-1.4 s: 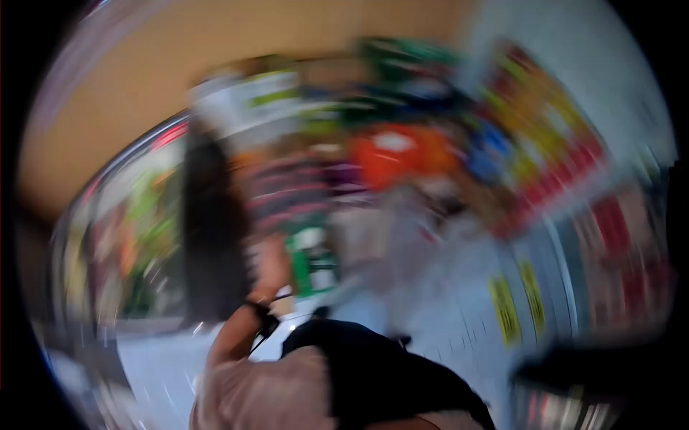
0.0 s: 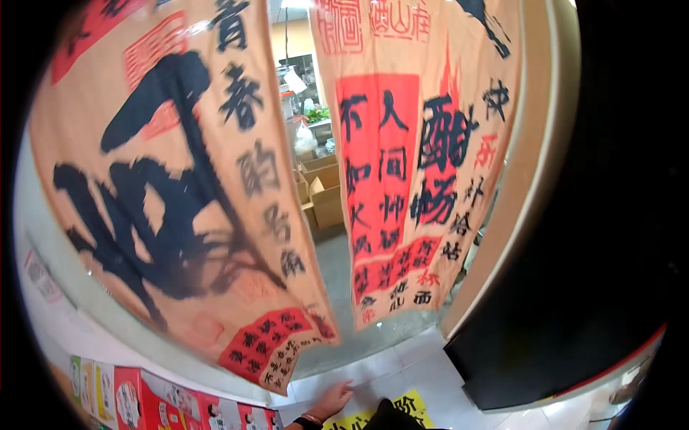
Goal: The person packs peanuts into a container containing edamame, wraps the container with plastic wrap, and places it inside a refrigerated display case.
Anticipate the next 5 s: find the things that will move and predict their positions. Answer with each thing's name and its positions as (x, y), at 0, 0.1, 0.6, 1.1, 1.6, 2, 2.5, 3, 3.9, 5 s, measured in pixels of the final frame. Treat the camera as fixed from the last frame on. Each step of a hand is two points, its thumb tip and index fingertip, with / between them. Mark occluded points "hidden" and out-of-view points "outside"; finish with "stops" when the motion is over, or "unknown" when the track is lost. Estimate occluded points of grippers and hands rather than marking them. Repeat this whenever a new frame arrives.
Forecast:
peach curtain panel with large black calligraphy: (183, 193) (183, 193) (186, 255) hidden hidden hidden hidden hidden hidden hidden
peach curtain panel with red text block: (415, 167) (415, 167) (478, 174) hidden hidden hidden hidden hidden hidden hidden
left hand: (349, 384)/(349, 371) (345, 360)/(344, 346) (182, 276)/(173, 276) (274, 249)/(276, 250) (288, 229)/(288, 235) (306, 211)/(307, 215) (344, 164)/(344, 167) (372, 145)/(372, 147) (392, 119)/(392, 121) (377, 116)/(376, 118)
right hand: (448, 423)/(446, 424) (441, 398)/(440, 399) (386, 210)/(393, 199) (388, 228)/(391, 230) (393, 219)/(393, 221) (375, 161)/(374, 163) (412, 172)/(411, 174) (433, 153)/(433, 154) (426, 121)/(426, 122) (397, 109)/(398, 109)

